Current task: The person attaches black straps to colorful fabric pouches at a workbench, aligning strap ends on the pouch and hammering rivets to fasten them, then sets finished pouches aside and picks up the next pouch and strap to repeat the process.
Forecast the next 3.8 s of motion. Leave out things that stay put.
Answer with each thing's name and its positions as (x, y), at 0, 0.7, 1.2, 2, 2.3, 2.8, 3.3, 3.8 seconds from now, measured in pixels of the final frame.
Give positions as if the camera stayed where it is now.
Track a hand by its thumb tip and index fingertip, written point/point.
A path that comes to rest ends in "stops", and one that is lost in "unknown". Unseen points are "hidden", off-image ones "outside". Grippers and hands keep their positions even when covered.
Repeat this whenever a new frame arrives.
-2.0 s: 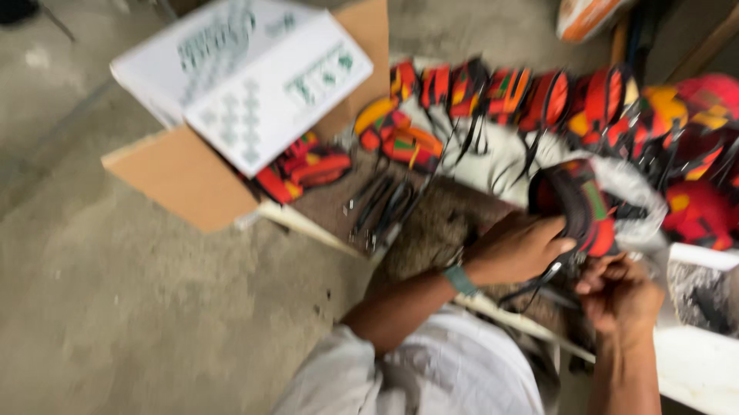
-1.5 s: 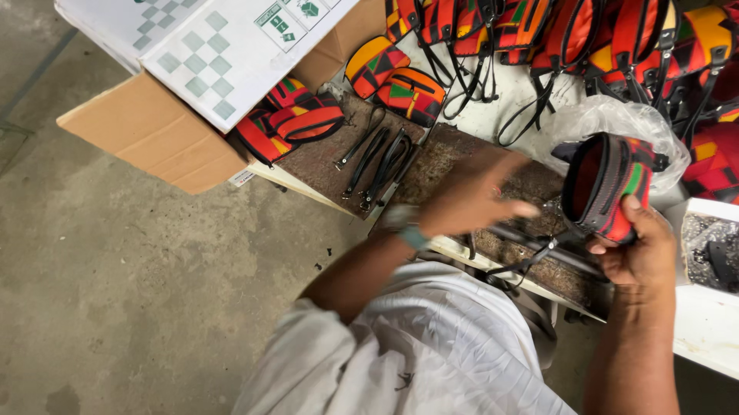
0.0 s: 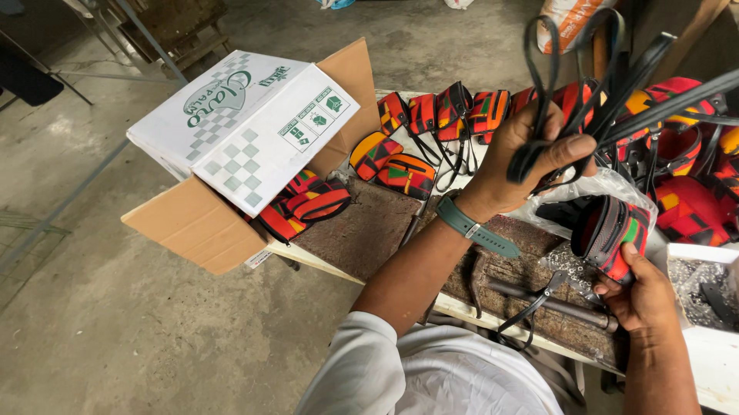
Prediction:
red patchwork pouch with green patch and dark zipper: (610, 236) (613, 234) (613, 234) (614, 235) (618, 238) (616, 235) (632, 238) (616, 232)
bunch of black looped straps: (583, 104) (601, 90) (592, 86) (599, 122) (619, 126) (588, 127) (600, 155) (562, 144)
left hand: (581, 141)/(556, 135) (601, 123)/(617, 133) (613, 116)/(631, 116) (618, 152)/(632, 138) (628, 166)/(649, 149) (607, 152)/(619, 147) (621, 182)/(638, 164) (568, 175)/(577, 157)

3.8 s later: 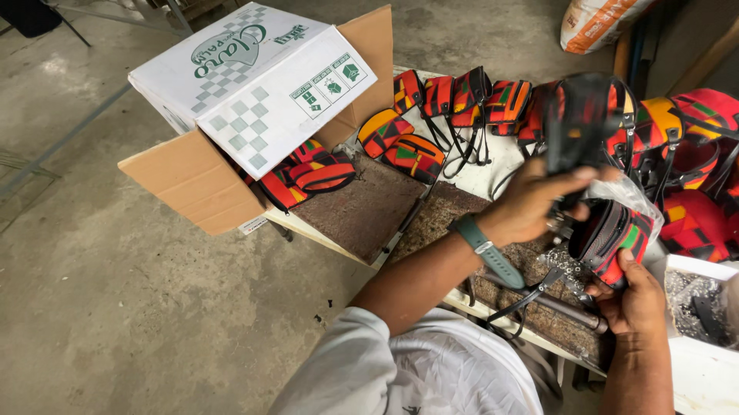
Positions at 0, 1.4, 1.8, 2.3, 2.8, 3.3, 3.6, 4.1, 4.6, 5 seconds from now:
red patchwork pouch with green patch and dark zipper: (612, 240) (619, 247) (609, 247) (605, 247) (596, 249) (599, 247) (600, 245) (601, 243) (602, 246) (602, 249)
bunch of black looped straps: (577, 144) (248, 104) (447, 166) (494, 159) (515, 168) (489, 158) (476, 153) (404, 172) (388, 197) (388, 197)
left hand: (577, 176)/(588, 160) (231, 61)/(227, 58) (453, 193)/(461, 177) (500, 184)/(513, 165) (511, 193)/(504, 164) (495, 187)/(501, 178) (483, 176)/(487, 161) (414, 188)/(414, 181) (447, 247)/(439, 229) (450, 290)/(450, 273)
right hand: (629, 251)/(607, 252) (640, 259)/(616, 261) (627, 257)/(605, 259) (622, 257)/(603, 259) (614, 262)/(597, 264) (617, 258)/(596, 260) (618, 256)/(598, 256) (617, 252)/(598, 250) (620, 254)/(601, 253) (623, 263)/(600, 261)

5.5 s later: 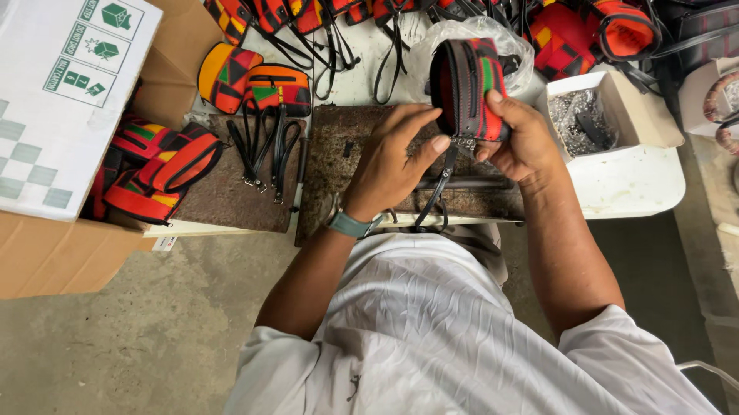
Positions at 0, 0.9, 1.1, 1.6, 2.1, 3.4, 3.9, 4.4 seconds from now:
red patchwork pouch with green patch and dark zipper: (468, 90) (391, 127) (400, 122) (415, 121) (388, 129) (405, 135) (422, 120) (469, 89)
single black looped strap with end tab: (436, 194) (432, 197) (428, 194) (418, 195) (408, 202) (415, 202) (425, 197) (467, 183)
left hand: (444, 143)/(435, 117) (383, 140)/(386, 138) (398, 142)/(398, 145) (415, 147)/(413, 157) (392, 163)/(390, 157) (404, 169)/(405, 162) (427, 148)/(429, 139) (473, 126)/(465, 132)
right hand: (498, 92)/(475, 102) (449, 166)/(455, 160) (443, 166)/(448, 166) (435, 161)/(443, 152) (410, 171)/(429, 149) (424, 170)/(433, 144) (465, 142)/(464, 127) (480, 120)/(481, 121)

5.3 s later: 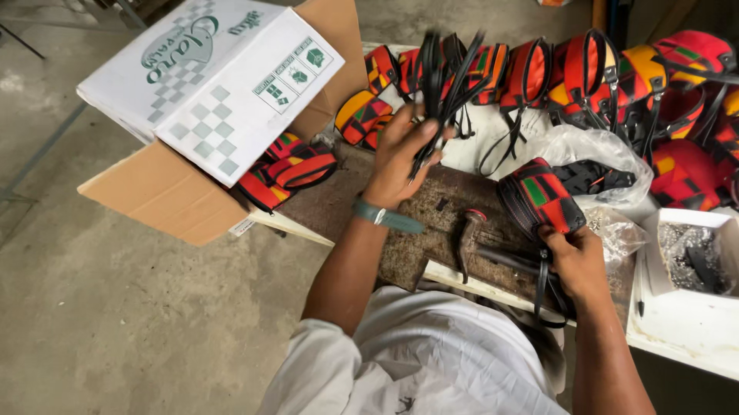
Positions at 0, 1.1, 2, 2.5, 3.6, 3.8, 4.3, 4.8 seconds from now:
red patchwork pouch with green patch and dark zipper: (540, 201) (537, 200) (532, 201) (537, 202) (546, 183) (543, 182) (504, 201) (500, 199)
bunch of black looped straps: (442, 98) (474, 107) (444, 113) (440, 114) (394, 178) stops
single black looped strap with end tab: (546, 288) (547, 289) (543, 288) (548, 292) (515, 270) (515, 267) (499, 268) (496, 269)
left hand: (429, 131)/(430, 120) (458, 126)/(476, 93) (441, 130)/(453, 114) (408, 115)/(438, 86) (530, 229)/(522, 220) (526, 226)/(530, 215) (505, 220)/(510, 216) (497, 219)/(501, 219)
right hand: (545, 229)/(545, 231) (542, 232)/(543, 231) (539, 233)/(538, 228) (544, 233)/(544, 228) (542, 220)/(542, 222) (537, 220)/(533, 220) (505, 245)/(506, 251) (537, 260)/(530, 248)

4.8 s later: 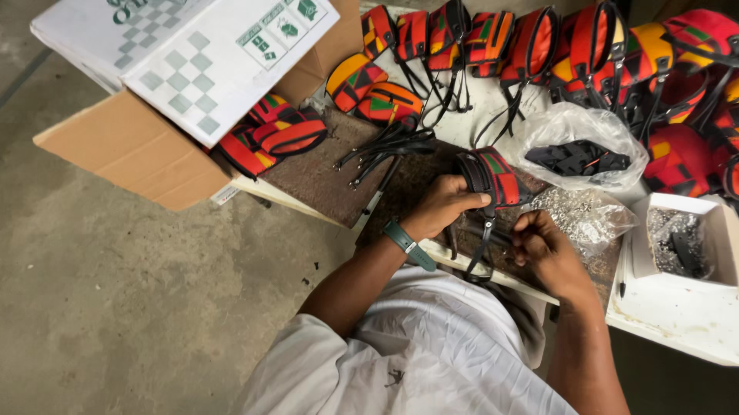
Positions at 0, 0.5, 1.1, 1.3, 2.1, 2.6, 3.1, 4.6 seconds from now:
red patchwork pouch with green patch and dark zipper: (491, 179) (489, 176) (497, 167) (497, 170) (501, 152) (488, 151) (494, 151) (491, 188)
single black looped strap with end tab: (482, 248) (479, 244) (478, 241) (483, 242) (485, 225) (506, 225) (502, 233) (451, 234)
left hand: (487, 199)/(491, 199) (487, 193)/(487, 191) (486, 192)/(492, 185) (487, 191)/(497, 183) (490, 183)/(498, 170) (503, 190)/(512, 182) (508, 203)/(510, 192) (478, 187)/(488, 180)
right hand: (522, 241)/(517, 229) (530, 222)/(531, 218) (526, 225)/(531, 220) (531, 229)/(530, 219) (517, 213)/(526, 208) (520, 197)/(544, 177) (521, 205)/(552, 192) (498, 222)/(525, 182)

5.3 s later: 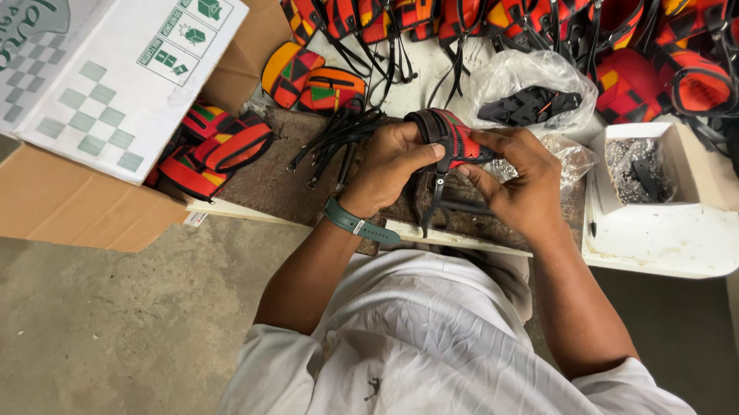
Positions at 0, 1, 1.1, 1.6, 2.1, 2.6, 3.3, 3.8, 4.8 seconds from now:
red patchwork pouch with green patch and dark zipper: (448, 139) (444, 159) (445, 164) (445, 165) (450, 172) (452, 174) (473, 152) (471, 158) (469, 164)
bunch of black looped straps: (338, 138) (338, 138) (338, 138) (338, 138) (338, 138) (338, 138) (338, 138) (336, 130) (397, 49)
single black looped strap with end tab: (435, 202) (431, 93) (434, 88) (448, 92) (513, 169) (473, 193) (479, 176) (481, 182) (480, 187)
left hand: (440, 149)/(452, 136) (441, 153)/(453, 138) (451, 149)/(457, 140) (446, 149)/(449, 151) (450, 153)/(457, 155) (451, 164)/(456, 165) (482, 139)/(479, 125) (317, 137)/(312, 123) (400, 81)/(391, 74)
right hand: (461, 169)/(478, 134) (463, 132)/(464, 115) (450, 137)/(452, 123) (454, 162)/(458, 148) (456, 165)/(461, 150) (455, 169)/(468, 164) (499, 124)/(500, 120) (511, 126)/(514, 136) (515, 138)/(514, 144)

